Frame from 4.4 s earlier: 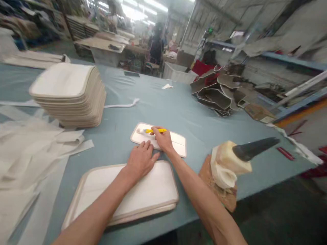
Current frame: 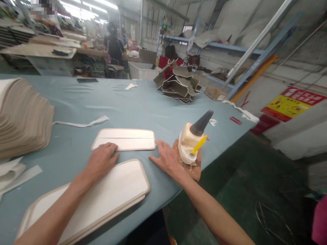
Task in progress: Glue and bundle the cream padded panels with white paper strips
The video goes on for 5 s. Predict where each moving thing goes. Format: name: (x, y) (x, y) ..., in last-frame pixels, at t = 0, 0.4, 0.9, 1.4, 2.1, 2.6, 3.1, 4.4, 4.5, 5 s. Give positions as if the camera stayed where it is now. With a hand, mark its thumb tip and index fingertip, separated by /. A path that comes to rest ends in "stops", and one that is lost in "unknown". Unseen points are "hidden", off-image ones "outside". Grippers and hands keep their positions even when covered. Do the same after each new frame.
cream padded panel: (124, 140) (124, 140) (126, 140) (122, 141) (88, 205) (95, 205) (89, 206) (76, 214) (77, 213) (78, 216)
left hand: (117, 153)/(118, 151) (114, 152)/(116, 150) (115, 153)/(117, 153) (68, 146)/(70, 136) outside/(21, 237) outside/(26, 243) outside outside outside outside
right hand: (152, 156)/(156, 143) (143, 145)/(148, 131) (141, 133)/(139, 134) (132, 130)/(130, 132) (95, 181)/(100, 173) (98, 183)/(103, 178) unknown

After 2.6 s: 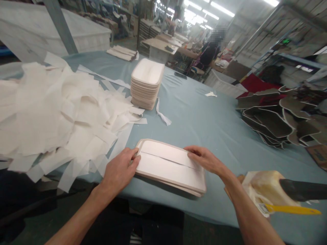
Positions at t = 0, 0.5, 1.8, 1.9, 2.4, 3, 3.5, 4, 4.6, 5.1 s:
cream padded panel: (170, 164) (170, 162) (165, 160) stops
white paper strip: (121, 142) (121, 142) (121, 142) (121, 142) (121, 142) (121, 142) (121, 142) (121, 142) (119, 148) (157, 110)
left hand: (137, 156)/(139, 152) (136, 157)/(135, 148) (137, 158)/(137, 151) (137, 158)/(137, 151) (137, 158)/(137, 150) (136, 159)/(137, 150) (130, 159)/(129, 159) (134, 188)/(126, 205) (116, 185)/(112, 196) (119, 180)/(114, 193)

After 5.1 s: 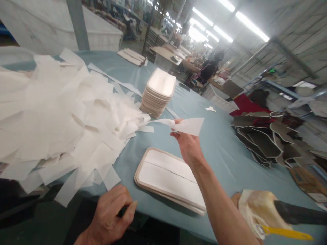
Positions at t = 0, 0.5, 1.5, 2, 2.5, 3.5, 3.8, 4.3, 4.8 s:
white paper strip: (176, 125) (227, 168) (175, 201) (167, 191) (164, 176) (166, 174) (167, 173) stops
right hand: (176, 127)/(174, 126) (233, 153)/(225, 156) (183, 200)/(180, 208) (168, 183)/(169, 191) (160, 164)/(164, 173) (157, 162)/(164, 170) stops

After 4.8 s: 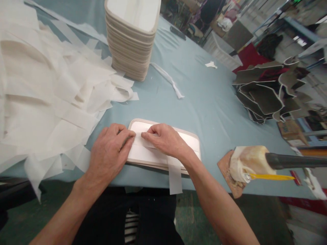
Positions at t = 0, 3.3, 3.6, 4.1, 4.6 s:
white paper strip: (158, 146) (170, 143) (171, 144) (164, 143) (168, 144)
left hand: (131, 138)/(133, 136) (139, 131)/(128, 133) (139, 132)/(130, 133) (136, 133)/(130, 134) (141, 133)/(135, 131)
right hand: (144, 135)/(149, 143) (203, 148)/(200, 147) (208, 150)/(206, 150) (176, 144)/(177, 147) (177, 143)/(177, 129)

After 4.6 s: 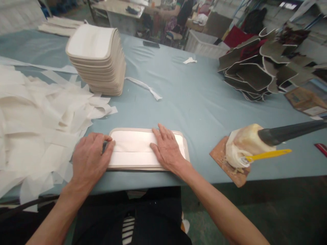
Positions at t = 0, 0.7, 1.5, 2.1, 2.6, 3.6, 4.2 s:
small stack of cream padded panels: (145, 169) (145, 169) (145, 169) (145, 169) (145, 169) (147, 166) (151, 164)
white paper strip: (143, 146) (143, 146) (143, 146) (143, 146) (143, 146) (150, 148) (157, 148)
left hand: (112, 141)/(110, 141) (146, 131)/(142, 121) (142, 131)/(140, 119) (125, 128)/(122, 118) (159, 130)/(158, 119) (138, 125)/(136, 117) (155, 173)/(153, 141)
right hand: (153, 143)/(153, 130) (154, 141)/(156, 129) (158, 137)/(161, 124) (160, 138)/(163, 125) (161, 136)/(162, 126) (175, 130)/(174, 128) (170, 131)/(172, 130)

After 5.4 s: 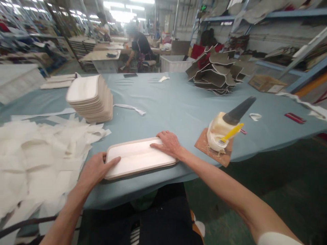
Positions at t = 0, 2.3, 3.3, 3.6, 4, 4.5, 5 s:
cream padded panel: (141, 156) (136, 152) (140, 161) (137, 157) (141, 155) (135, 140) (117, 127)
small stack of cream padded panels: (142, 170) (137, 160) (141, 166) (138, 163) (142, 161) (137, 155) (116, 130)
white paper strip: (140, 154) hidden hidden hidden hidden hidden (123, 128)
right hand: (151, 145)/(158, 139) (174, 142)/(173, 140) (181, 153)/(173, 146) (171, 154)/(174, 150) (170, 155)/(170, 153) (164, 144)/(163, 142) (140, 98)/(143, 101)

